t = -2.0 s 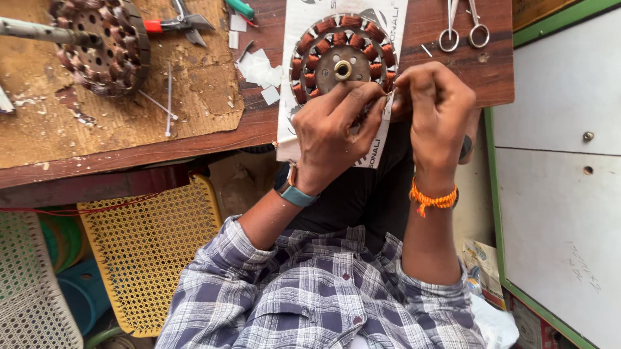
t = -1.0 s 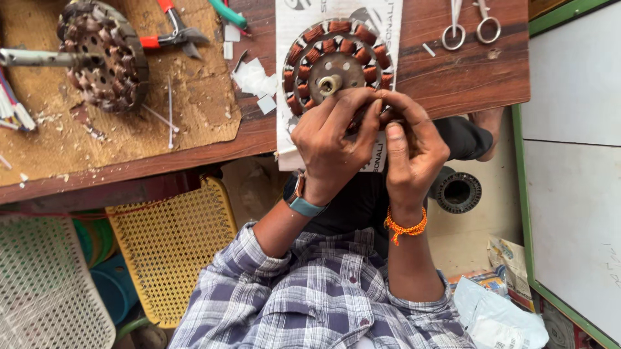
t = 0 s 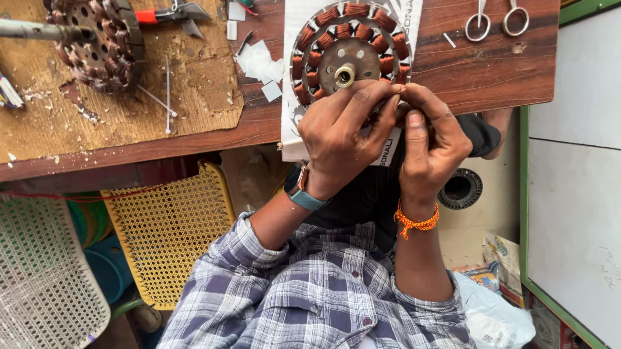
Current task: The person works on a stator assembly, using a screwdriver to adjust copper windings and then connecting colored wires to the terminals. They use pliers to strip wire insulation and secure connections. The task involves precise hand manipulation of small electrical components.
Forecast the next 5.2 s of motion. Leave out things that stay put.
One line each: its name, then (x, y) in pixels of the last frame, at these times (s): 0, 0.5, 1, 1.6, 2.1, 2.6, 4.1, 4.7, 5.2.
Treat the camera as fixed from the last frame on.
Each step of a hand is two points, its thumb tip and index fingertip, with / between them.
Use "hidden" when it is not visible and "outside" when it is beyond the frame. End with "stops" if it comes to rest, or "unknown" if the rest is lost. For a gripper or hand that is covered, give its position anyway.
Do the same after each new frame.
copper-wound stator with shaft: (350, 58) (352, 55) (357, 59) (365, 60) (368, 60) (374, 51) (379, 4) (374, 6) (365, 6)
left hand: (394, 97)/(390, 85) (392, 97)/(387, 87) (392, 99)/(385, 89) (383, 97)/(382, 86) (382, 109)/(391, 96) (379, 104)/(379, 93) (382, 104)/(384, 89) (380, 105)/(378, 86) (379, 112)/(382, 96)
right hand: (416, 110)/(414, 87) (419, 109)/(413, 90) (423, 81)/(424, 95) (398, 93)/(403, 89) (412, 100)/(410, 113) (392, 94)/(407, 91) (420, 67)/(416, 90) (394, 101)/(387, 97) (408, 76)/(401, 84)

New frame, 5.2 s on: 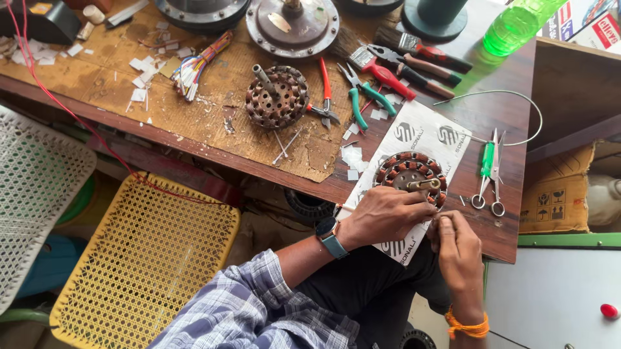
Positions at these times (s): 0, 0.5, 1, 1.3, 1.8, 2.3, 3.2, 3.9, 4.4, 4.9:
copper-wound stator with shaft: (410, 183) (411, 184) (420, 188) (418, 192) (420, 193) (422, 191) (404, 187) stops
red, yellow and blue lead wire bundle: (343, 207) (344, 208) (356, 216) (365, 211) (364, 210) (364, 208) (397, 215) (356, 211) (334, 222) (367, 242)
left hand: (426, 221)/(433, 212) (428, 225)/(430, 213) (427, 220)/(441, 210) (437, 221)/(444, 214) (434, 224)/(444, 217) (434, 223)/(445, 214) (425, 215)/(427, 194) unknown
right hand: (442, 217)/(433, 222) (438, 223)/(439, 218) (439, 233)/(453, 228) (451, 224)/(451, 220) (452, 232)/(445, 244) (441, 233)/(437, 242) (477, 277)/(455, 285) (345, 244)/(349, 234) (314, 244)/(310, 240) (350, 253)/(348, 248)

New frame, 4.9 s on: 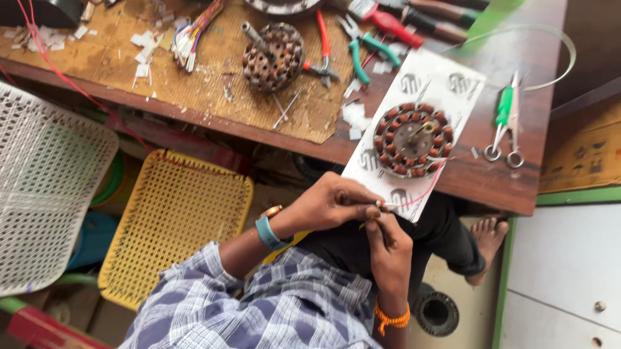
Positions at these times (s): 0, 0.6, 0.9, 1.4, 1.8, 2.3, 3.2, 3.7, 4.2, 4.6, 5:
red, yellow and blue lead wire bundle: (382, 207) (373, 198) (378, 191) (383, 205) (379, 206) (393, 212) (385, 192) (389, 177) (405, 167) (404, 164) (402, 162)
left hand: (372, 210)/(380, 202) (366, 193)/(375, 183) (373, 192)/(380, 165) (375, 204)/(378, 198) (372, 201)/(374, 203) (385, 209)/(388, 208) (378, 189)/(388, 180) (429, 246)/(437, 237) (405, 190)/(408, 179) (401, 156)/(405, 148) (399, 164)/(399, 159)
right hand: (367, 219)/(365, 215) (403, 230)/(401, 223) (423, 243)/(416, 232) (427, 257)/(428, 254) (447, 270)/(445, 259) (420, 270)/(416, 262) (432, 241)/(432, 240) (431, 243)/(432, 241) (569, 311)/(619, 274) (467, 203)/(465, 196) (445, 168)/(456, 158)

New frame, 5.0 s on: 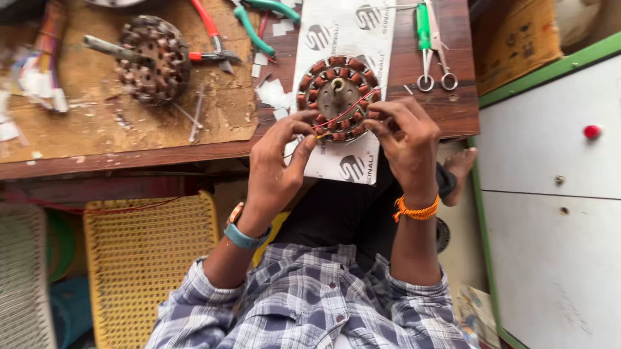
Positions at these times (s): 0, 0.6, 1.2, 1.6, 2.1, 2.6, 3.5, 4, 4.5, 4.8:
copper-wound stator with shaft: (339, 98) (339, 98) (339, 98) (340, 95) (342, 99) (353, 92) (347, 96) (350, 100) (357, 98) (351, 98)
red, yellow and blue lead wire bundle: (315, 133) (327, 128) (343, 119) (354, 114) (368, 117) (384, 111) (375, 116) (376, 117) (380, 113) (375, 111)
left hand: (313, 136)/(311, 130) (328, 122)/(328, 115) (349, 125)/(350, 115) (358, 122)/(358, 113) (364, 132)/(370, 117) (382, 127)/(388, 113) (378, 135)/(384, 122) (376, 136)/(384, 126) (382, 137)/(392, 127) (377, 136)/(389, 125)
right hand: (366, 117)/(373, 101) (375, 111)/(381, 106) (357, 123)/(369, 110) (386, 119)/(391, 121) (389, 131)/(399, 127) (398, 132)/(407, 129) (401, 140)/(408, 139) (403, 128)/(412, 124) (397, 125)/(405, 123) (398, 128)/(405, 128)

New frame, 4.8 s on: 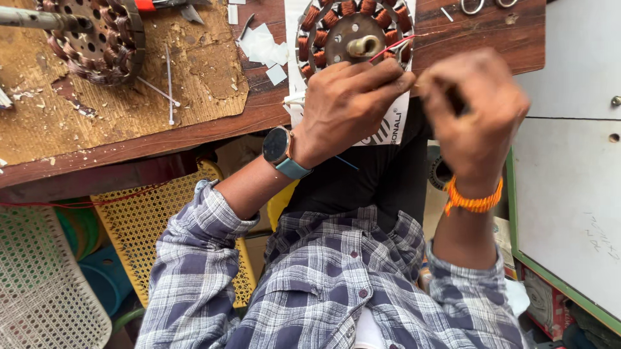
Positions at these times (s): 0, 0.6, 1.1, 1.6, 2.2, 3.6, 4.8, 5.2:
copper-wound stator with shaft: (355, 39) (354, 32) (347, 31) (358, 31) (377, 30) (379, 29) (377, 29) (373, 25)
red, yellow and blue lead wire bundle: (390, 54) (384, 50) (384, 46) (390, 48) (408, 48) (405, 50) (405, 52) (402, 65)
left hand: (396, 88)/(412, 72) (387, 83)/(408, 67) (384, 80)/(403, 64) (406, 82)/(412, 65) (416, 82)/(424, 65) (413, 85)/(422, 72) (416, 78)/(423, 65) (424, 71)/(423, 54)
right hand: (424, 74)/(434, 73) (415, 71)/(425, 72) (404, 83)/(415, 81) (413, 93)/(428, 93) (432, 64)/(444, 57) (435, 82)/(450, 76) (440, 54)/(448, 57) (450, 68)/(442, 58)

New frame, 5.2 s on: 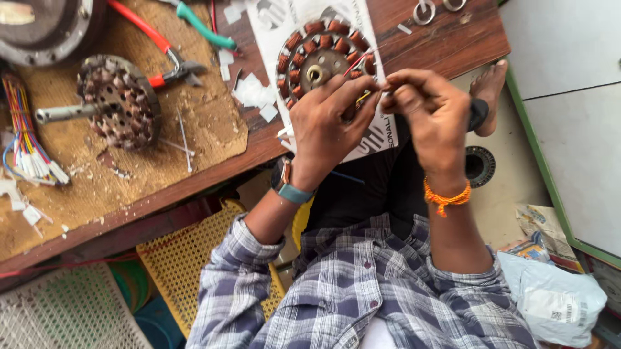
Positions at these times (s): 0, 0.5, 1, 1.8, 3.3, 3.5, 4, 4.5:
red, yellow and blue lead wire bundle: (359, 95) (359, 94) (356, 96) (355, 101) (352, 104) stops
right hand: (399, 90)/(393, 83) (406, 62)/(388, 70) (389, 79)/(384, 74) (385, 81)/(381, 75) (382, 77)/(379, 76) (383, 79)/(381, 79) (388, 79)/(383, 82) (381, 79)/(383, 79)

